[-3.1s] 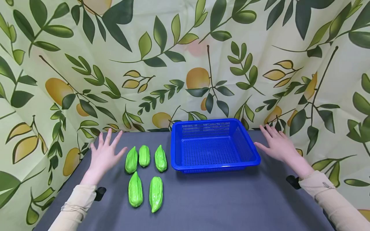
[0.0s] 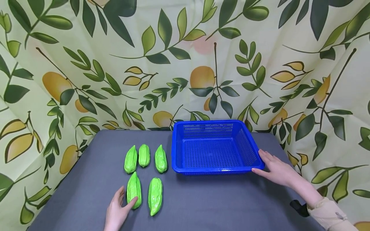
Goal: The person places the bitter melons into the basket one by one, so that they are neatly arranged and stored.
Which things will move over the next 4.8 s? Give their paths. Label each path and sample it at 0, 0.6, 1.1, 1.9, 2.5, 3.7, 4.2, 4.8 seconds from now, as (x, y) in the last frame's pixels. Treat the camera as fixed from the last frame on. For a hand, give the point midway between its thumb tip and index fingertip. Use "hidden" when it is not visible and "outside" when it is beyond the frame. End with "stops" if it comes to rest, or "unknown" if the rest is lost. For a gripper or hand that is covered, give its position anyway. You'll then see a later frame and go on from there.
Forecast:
green bitter melon: (134, 191) (134, 189) (133, 188) (134, 166) (144, 153) (160, 126) (166, 123) (171, 107)
left hand: (130, 194) (133, 193) (132, 190) (133, 169) (143, 155) (160, 127) (166, 123) (172, 107)

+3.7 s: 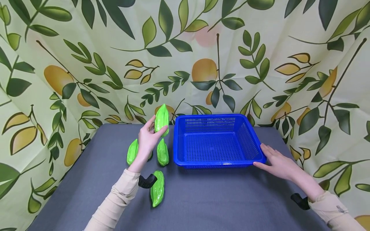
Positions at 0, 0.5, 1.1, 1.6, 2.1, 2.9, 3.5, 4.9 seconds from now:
green bitter melon: (162, 121) (168, 118) (172, 102) (188, 101) (195, 104) (202, 110) (197, 123) (191, 137)
left hand: (161, 122) (167, 118) (173, 101) (190, 100) (196, 103) (205, 109) (201, 121) (194, 136)

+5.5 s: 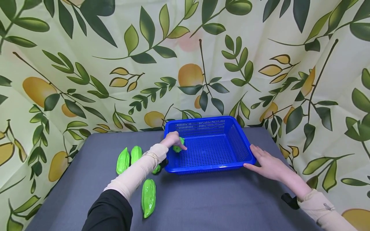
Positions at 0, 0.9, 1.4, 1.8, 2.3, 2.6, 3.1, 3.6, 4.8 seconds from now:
left hand: (184, 146) (183, 130) (163, 134) (153, 141) (138, 159) (133, 173) (142, 180) (145, 187) (149, 194)

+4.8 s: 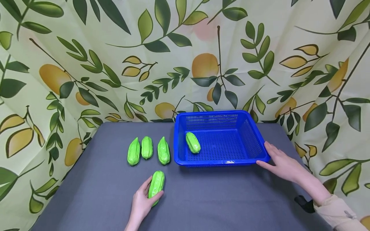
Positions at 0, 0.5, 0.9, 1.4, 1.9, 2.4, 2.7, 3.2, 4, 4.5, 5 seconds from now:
green bitter melon: (156, 187) (155, 181) (151, 175) (155, 169) (151, 160) (156, 155) (159, 152) (166, 144) (173, 133) (182, 130) (187, 122)
left hand: (158, 185) (156, 178) (152, 172) (156, 166) (152, 157) (157, 152) (159, 149) (166, 141) (176, 129) (185, 126) (191, 117)

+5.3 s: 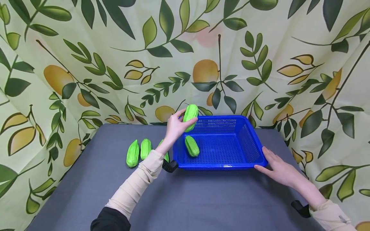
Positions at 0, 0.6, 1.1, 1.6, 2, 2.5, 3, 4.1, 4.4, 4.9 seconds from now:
green bitter melon: (190, 118) (196, 113) (202, 110) (206, 107) (206, 106) (213, 121) (211, 131) (206, 140) (206, 143) (206, 144)
left hand: (194, 113) (199, 108) (206, 106) (210, 103) (211, 104) (219, 121) (217, 133) (212, 143) (209, 144) (212, 134)

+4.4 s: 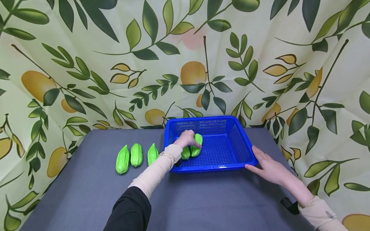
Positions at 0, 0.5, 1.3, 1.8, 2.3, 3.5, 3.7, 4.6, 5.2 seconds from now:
left hand: (200, 145) (202, 136) (195, 118) (183, 117) (176, 119) (152, 130) (146, 131) (135, 141) (121, 151)

